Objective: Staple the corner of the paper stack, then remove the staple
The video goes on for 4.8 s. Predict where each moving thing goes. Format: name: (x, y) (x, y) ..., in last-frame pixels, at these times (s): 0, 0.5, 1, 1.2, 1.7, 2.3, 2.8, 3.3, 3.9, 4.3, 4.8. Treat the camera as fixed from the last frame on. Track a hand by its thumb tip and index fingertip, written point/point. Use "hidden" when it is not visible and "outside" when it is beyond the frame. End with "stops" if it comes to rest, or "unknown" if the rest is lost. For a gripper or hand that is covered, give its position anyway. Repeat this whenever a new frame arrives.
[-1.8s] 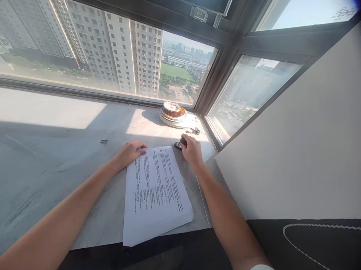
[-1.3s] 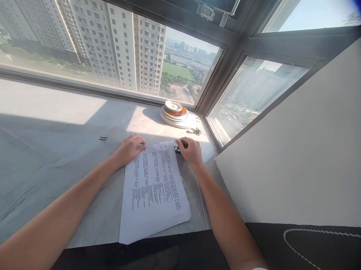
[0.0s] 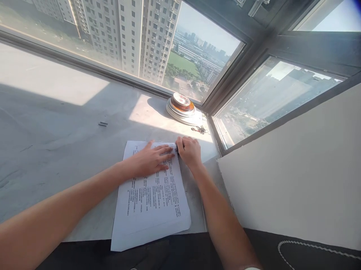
black stapler: (179, 149) (177, 148) (177, 148) (176, 149) (176, 149) (176, 148) (177, 149) (178, 146) (186, 145) (180, 144) (180, 143)
stack of printed paper: (151, 192) (152, 192) (152, 192) (153, 192) (153, 191) (153, 191) (153, 190) (153, 191) (141, 193) (137, 192) (136, 195)
left hand: (169, 167)/(176, 158) (169, 166)/(177, 157) (169, 166)/(178, 157) (169, 166)/(178, 157) (169, 166)/(177, 157) (169, 166)/(176, 157) (169, 165)/(179, 156) (167, 164)/(175, 157) (165, 169)/(173, 161) (163, 170)/(172, 164) (164, 168)/(171, 164)
right hand: (178, 137)/(176, 149) (177, 137)/(178, 150) (177, 137)/(178, 151) (177, 137)/(176, 148) (177, 137)/(175, 148) (178, 137)/(175, 148) (176, 139)/(176, 149) (179, 137)/(176, 147) (193, 133)/(190, 145) (181, 131)/(180, 140) (183, 131)/(177, 134)

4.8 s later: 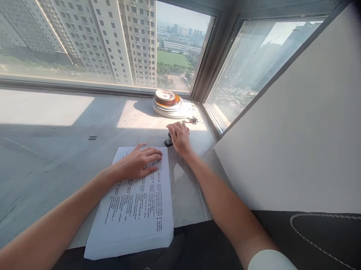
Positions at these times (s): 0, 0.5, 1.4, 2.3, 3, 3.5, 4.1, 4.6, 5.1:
black stapler: (170, 140) (170, 140) (173, 138) (176, 131) (178, 129) (171, 130) (162, 136) stops
stack of printed paper: (136, 197) (137, 196) (138, 200) (144, 196) (148, 196) stops
small metal staple strips: (92, 137) (92, 137) (92, 137) (92, 137) (117, 135) (134, 134) (142, 136) (145, 139) (144, 136)
left hand: (157, 167)/(164, 162) (157, 167)/(164, 162) (158, 169)/(167, 158) (151, 164)/(159, 160) (100, 144)/(100, 139) (131, 133)/(137, 133) (146, 136)/(147, 135) (150, 140)/(150, 139) (147, 137)/(149, 134)
right hand: (169, 126)/(166, 131) (168, 127)/(170, 136) (174, 123)/(175, 137) (175, 129)/(173, 124) (177, 128)/(177, 122) (171, 131)/(170, 123) (165, 137)/(163, 132) (163, 138)/(159, 132) (162, 138)/(160, 132)

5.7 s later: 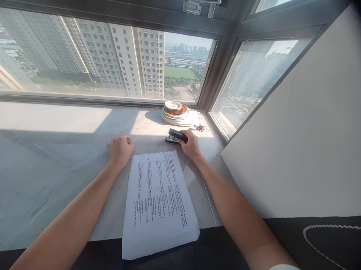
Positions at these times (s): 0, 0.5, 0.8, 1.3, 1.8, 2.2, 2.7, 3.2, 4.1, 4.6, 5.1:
black stapler: (177, 137) (180, 136) (180, 136) (180, 132) (159, 151) (159, 153) (157, 153) (161, 143) (158, 155) (156, 157) (159, 155)
stack of printed paper: (158, 200) (158, 200) (158, 200) (165, 185) stops
left hand: (132, 141)/(132, 140) (127, 141)/(128, 141) (142, 144)/(143, 145) (159, 159)/(161, 151) (143, 141)/(148, 139) (139, 129)/(147, 138) (132, 126)/(146, 136) (147, 134)/(153, 137) (147, 138)/(149, 127) (156, 149)/(155, 142) unknown
right hand: (179, 139)/(178, 134) (181, 139)/(181, 134) (182, 139)/(182, 134) (181, 136)/(181, 131) (160, 153)/(158, 147) (173, 144)/(166, 142) (159, 155)/(157, 150) (163, 147)/(155, 150) (153, 156)/(153, 139) (158, 153)/(148, 151) (192, 138)/(190, 138)

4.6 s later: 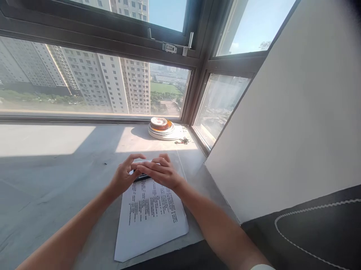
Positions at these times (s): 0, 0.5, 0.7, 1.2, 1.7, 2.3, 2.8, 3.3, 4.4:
black stapler: (144, 175) (147, 172) (147, 172) (147, 172) (151, 164) (152, 163) (152, 164) (153, 171) (166, 184)
stack of printed paper: (149, 208) (149, 208) (149, 208) (149, 208) (149, 208) (149, 208) (149, 208) (149, 208) (179, 209)
small metal staple strips: hidden hidden (109, 162) (128, 156) (132, 159) (136, 165) hidden hidden hidden
right hand: (145, 170)/(135, 169) (178, 152)/(177, 152) (178, 153)/(177, 153) (150, 164)/(148, 155) (149, 167)/(147, 160) (151, 165)/(148, 159) (152, 165)/(149, 159) (150, 171)/(149, 165) (175, 174)/(175, 168)

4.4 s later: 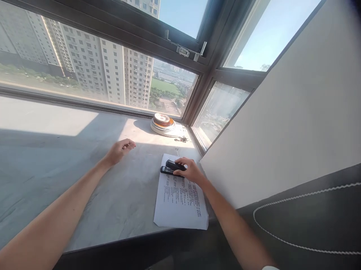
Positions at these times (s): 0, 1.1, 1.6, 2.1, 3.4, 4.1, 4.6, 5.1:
black stapler: (174, 169) (117, 179) (117, 179) (117, 179) (170, 151) (169, 154) (169, 154) (171, 152)
stack of printed paper: (180, 192) (126, 210) (126, 210) (126, 210) (140, 195) (142, 186) (141, 184) (140, 191)
left hand: (136, 144)/(135, 149) (26, 139)/(26, 147) (53, 130)/(51, 143) (128, 138)/(125, 148) (141, 156)/(140, 157) (136, 149)/(139, 150) (138, 147)/(142, 148) (142, 156)/(144, 157)
right hand: (174, 166)/(175, 162) (111, 161)/(108, 152) (131, 161)/(123, 150) (144, 155)/(143, 157) (172, 154)/(170, 151) (171, 157)/(169, 154) (170, 156)/(168, 154) (172, 154)/(172, 152)

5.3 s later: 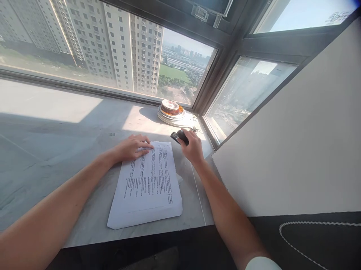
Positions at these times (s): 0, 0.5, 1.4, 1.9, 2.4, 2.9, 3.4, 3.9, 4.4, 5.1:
black stapler: (180, 137) (152, 162) (150, 161) (158, 141) (161, 148) (152, 157) (155, 157) (155, 157) (153, 158) (159, 149)
stack of printed paper: (147, 181) (154, 180) stops
left hand: (148, 152)/(154, 151) (147, 147)/(155, 147) (145, 141)/(150, 141) (148, 133)/(155, 139) (139, 126)/(140, 128) (151, 145)/(149, 144) (126, 128)/(126, 127) (112, 138)/(115, 137) (124, 138)/(125, 135) (130, 137)/(133, 136)
right hand: (177, 140)/(176, 134) (151, 152)/(146, 150) (150, 166)/(147, 158) (165, 144)/(154, 142) (161, 151)/(160, 143) (150, 150)/(150, 141) (187, 135)/(185, 137) (190, 134)/(190, 134) (154, 160)/(149, 151) (160, 152)/(159, 144)

